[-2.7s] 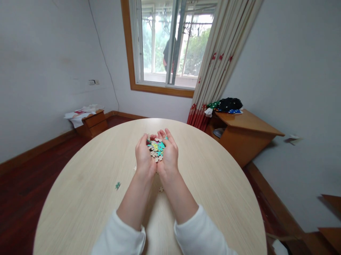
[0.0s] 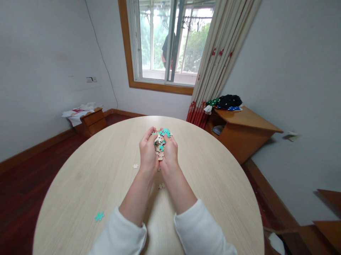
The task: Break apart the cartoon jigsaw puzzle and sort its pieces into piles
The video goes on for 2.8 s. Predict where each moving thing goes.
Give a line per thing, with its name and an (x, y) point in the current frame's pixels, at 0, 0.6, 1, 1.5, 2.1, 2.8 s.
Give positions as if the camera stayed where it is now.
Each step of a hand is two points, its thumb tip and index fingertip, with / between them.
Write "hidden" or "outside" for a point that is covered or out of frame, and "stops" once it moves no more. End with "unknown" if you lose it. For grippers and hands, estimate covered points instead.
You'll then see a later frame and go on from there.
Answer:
left hand: (157, 136)/(155, 127) (151, 135)/(152, 131) (160, 143)/(155, 130) (154, 139)/(151, 130) (164, 146)/(158, 129) (155, 138)/(154, 132)
right hand: (162, 132)/(162, 126) (158, 142)/(165, 130) (161, 138)/(165, 128) (160, 143)/(166, 129) (163, 137)/(167, 130) (172, 132)/(167, 135)

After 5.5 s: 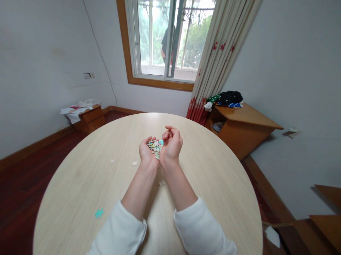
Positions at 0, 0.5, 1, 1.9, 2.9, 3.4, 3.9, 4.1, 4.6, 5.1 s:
bunch of jigsaw puzzle pieces: (155, 147) (154, 147) (155, 147) (155, 154) (158, 165) (161, 168) stops
right hand: (171, 129)/(167, 128) (170, 129)/(163, 128) (174, 129)/(169, 128) (189, 125)/(182, 124) (176, 175)/(185, 162) (170, 153)/(177, 147) (171, 151)/(177, 146) stops

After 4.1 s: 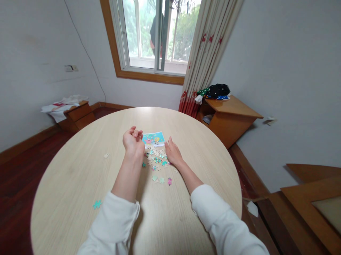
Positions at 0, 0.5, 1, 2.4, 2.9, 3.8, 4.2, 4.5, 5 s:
bunch of jigsaw puzzle pieces: (156, 158) (156, 158) (156, 158) (155, 160) (155, 162) (155, 161) (157, 165) stops
left hand: (136, 130)/(132, 128) (126, 125)/(127, 124) (121, 159)/(116, 152) (148, 173)/(140, 160) (142, 151)/(141, 145) (149, 157)/(152, 155) (145, 153)/(147, 151) (147, 156)/(148, 150) (145, 153)/(144, 148)
right hand: (165, 142)/(170, 138) (166, 141)/(169, 138) (165, 142)/(168, 137) (158, 151)/(158, 144) (154, 157)/(151, 151) (157, 151)/(152, 148) (161, 148)/(157, 144) (165, 146)/(162, 141) (156, 154)/(149, 153)

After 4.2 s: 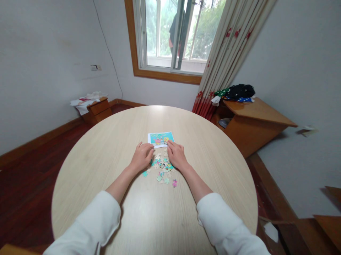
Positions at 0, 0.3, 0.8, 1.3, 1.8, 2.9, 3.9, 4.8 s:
bunch of jigsaw puzzle pieces: (163, 164) (163, 164) (161, 165) (165, 166) (162, 170) (160, 157) (159, 157) (157, 157)
left hand: (153, 151)/(155, 149) (154, 153)/(156, 147) (153, 150)/(152, 145) (158, 155)/(161, 148) (141, 146)/(145, 147) (157, 163)/(159, 155) (152, 153)/(153, 152) (152, 152)/(152, 152)
right hand: (169, 148)/(165, 143) (174, 146)/(171, 141) (163, 153)/(157, 151) (169, 153)/(162, 147) (164, 191)/(167, 159) (167, 153)/(163, 150) (161, 166)/(162, 153) (163, 162)/(161, 158)

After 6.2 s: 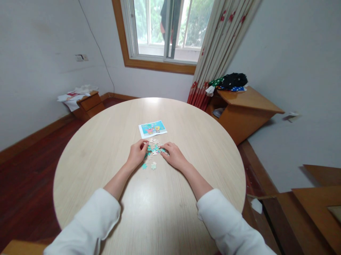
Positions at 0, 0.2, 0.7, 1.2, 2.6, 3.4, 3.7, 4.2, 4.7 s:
teal jigsaw piece: (144, 166) (144, 166) (144, 166) (144, 166) (144, 166) (144, 166) (144, 166) (144, 161) (146, 155)
left hand: (148, 143)/(149, 144) (148, 144)/(149, 145) (147, 143)/(148, 144) (147, 144)/(147, 145) (145, 144)/(146, 146) (149, 147)/(148, 147) (148, 152)/(146, 151) (145, 163)/(145, 162) (143, 153)/(144, 154)
right hand: (161, 153)/(158, 148) (160, 152)/(158, 148) (164, 148)/(160, 142) (164, 148)/(159, 142) (171, 143)/(166, 141) (168, 153)/(164, 153) (164, 156)/(161, 156) (164, 159)/(165, 159) (167, 152)/(164, 154)

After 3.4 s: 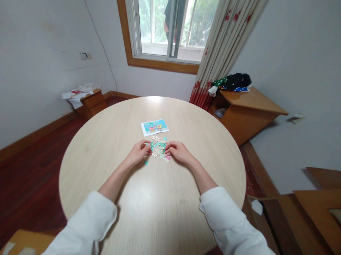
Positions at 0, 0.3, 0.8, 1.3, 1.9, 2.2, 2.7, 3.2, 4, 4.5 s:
teal jigsaw piece: (146, 162) (146, 162) (146, 158) (148, 151) (148, 152) (147, 153) (145, 156) (145, 156) (145, 156) hidden
left hand: (152, 144)/(151, 144) (151, 148)/(149, 148) (147, 160)/(147, 159) (145, 150)/(146, 151) (147, 154)/(149, 153) (147, 155)/(149, 153) (146, 156)/(149, 154) (143, 156)/(150, 156) (137, 156)/(145, 155) (151, 165)/(146, 156)
right hand: (170, 150)/(166, 150) (166, 153)/(163, 153) (166, 156)/(167, 156) (169, 150)/(166, 152) (167, 151)/(164, 153) (160, 159)/(161, 156) (162, 157)/(161, 156) (162, 151)/(162, 156) (148, 168)/(149, 171) (156, 155)/(155, 151)

